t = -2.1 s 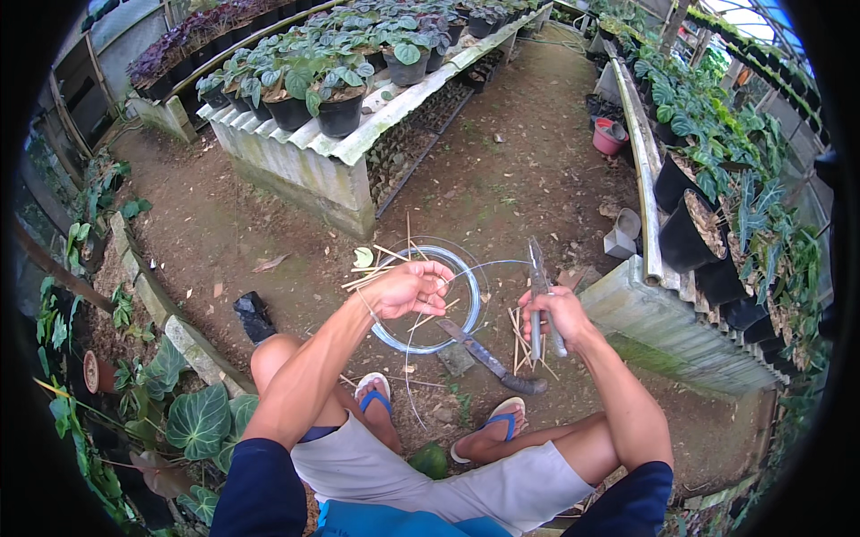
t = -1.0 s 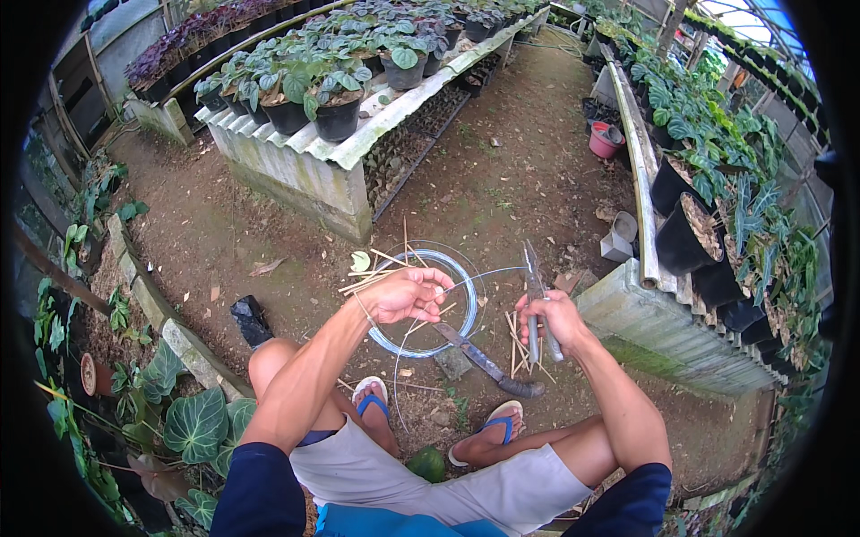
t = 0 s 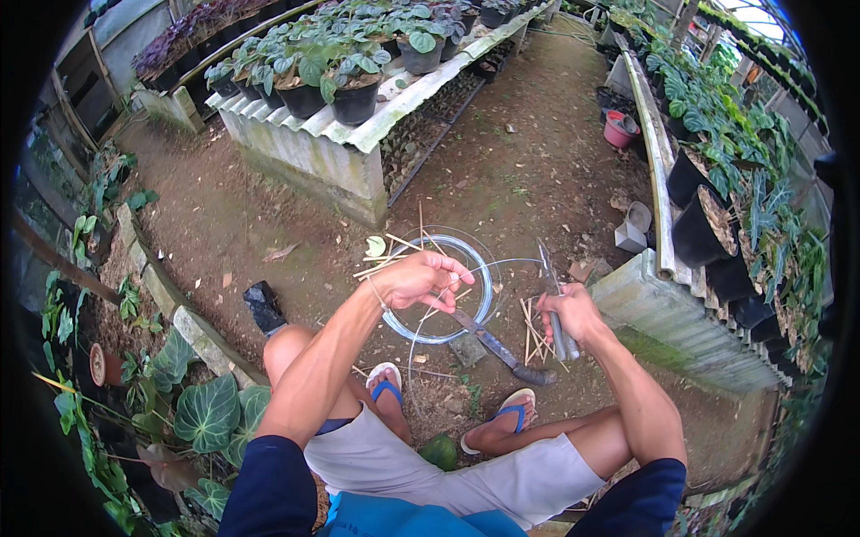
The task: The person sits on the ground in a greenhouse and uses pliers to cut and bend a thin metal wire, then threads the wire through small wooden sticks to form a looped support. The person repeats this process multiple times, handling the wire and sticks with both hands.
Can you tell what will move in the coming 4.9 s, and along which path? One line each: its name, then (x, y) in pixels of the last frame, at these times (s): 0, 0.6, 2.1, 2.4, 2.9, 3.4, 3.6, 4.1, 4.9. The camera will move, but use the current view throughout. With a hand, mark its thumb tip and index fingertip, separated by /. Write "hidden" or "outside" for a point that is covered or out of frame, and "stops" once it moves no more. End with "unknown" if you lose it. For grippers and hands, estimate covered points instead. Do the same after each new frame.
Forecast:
metal pliers: (552, 294) (531, 320) (480, 344) stops
cut length of thin wire: (435, 298) (432, 269) (427, 253) (431, 262) (439, 267) (436, 240) (433, 223) (467, 236) (501, 242)
small wooden stick: (445, 303) (445, 303) (438, 309) (459, 235) (490, 329) (478, 223) (452, 232) (489, 301) (448, 253)
left hand: (455, 287)/(470, 282) (424, 227)/(431, 218) (422, 219)/(431, 210) (421, 222)/(429, 213) (430, 228)/(438, 220) (440, 252)/(445, 239) (436, 234)/(445, 225) (485, 271)/(490, 288) (452, 245)/(464, 239)
right hand: (544, 302)/(542, 307) (526, 349)/(527, 337) (423, 329)/(421, 326) (472, 235)/(473, 233) (502, 304)/(486, 272) (523, 251)/(526, 238) (498, 267)/(498, 256) (502, 257)/(497, 237) (520, 263)/(516, 254)

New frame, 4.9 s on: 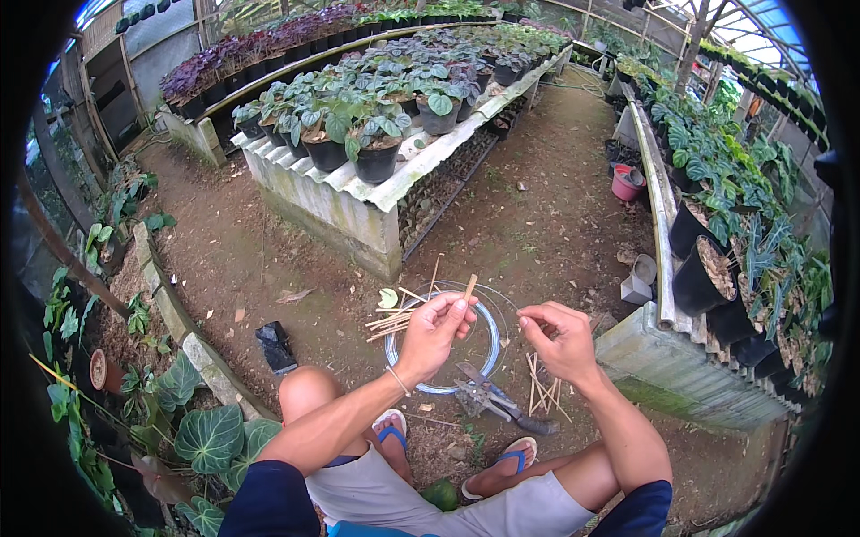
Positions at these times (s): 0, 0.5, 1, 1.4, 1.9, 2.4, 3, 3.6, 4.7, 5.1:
cut length of thin wire: (508, 301) (513, 307) (513, 313) (513, 318) (515, 320) (532, 345) stops
small wooden stick: (460, 311) (458, 334) (467, 328) (468, 327) (464, 320) (460, 317) stops
left hand: (462, 303)/(474, 298) (465, 308)/(476, 298) (473, 315)/(482, 298) (475, 317)/(483, 294) (472, 313)/(477, 293) (466, 312)/(471, 295) (469, 311)/(473, 292) (469, 308)/(472, 290) stops

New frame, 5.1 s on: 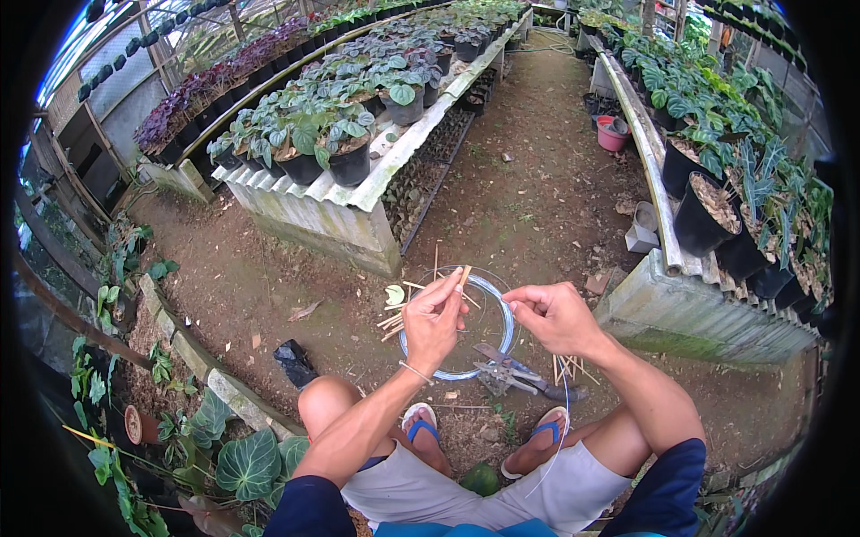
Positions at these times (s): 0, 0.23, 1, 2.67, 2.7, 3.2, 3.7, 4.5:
left hand: (460, 288)/(463, 269) (460, 289)/(465, 271) (448, 277)/(455, 274) (450, 278)/(451, 280) stops

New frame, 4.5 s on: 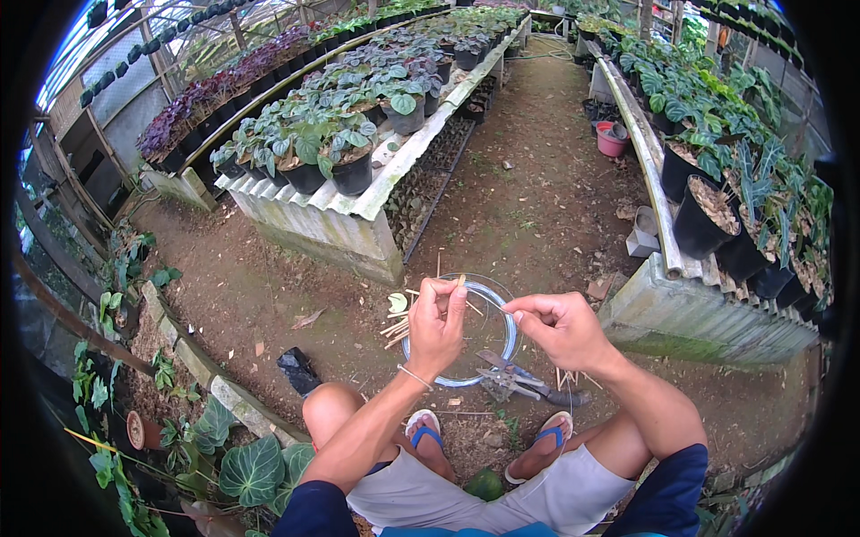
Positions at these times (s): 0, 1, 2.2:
metal pliers: (511, 379) (511, 379) (518, 332)
cut length of thin wire: (535, 330) (512, 339) (325, 323)
small wooden stick: (457, 298) (448, 299) (420, 347)
left hand: (461, 291)/(455, 292) (450, 285)/(444, 291) (410, 282)/(424, 282)
right hand: (516, 318)/(504, 313) (513, 320)/(505, 318) (526, 348)/(526, 338)

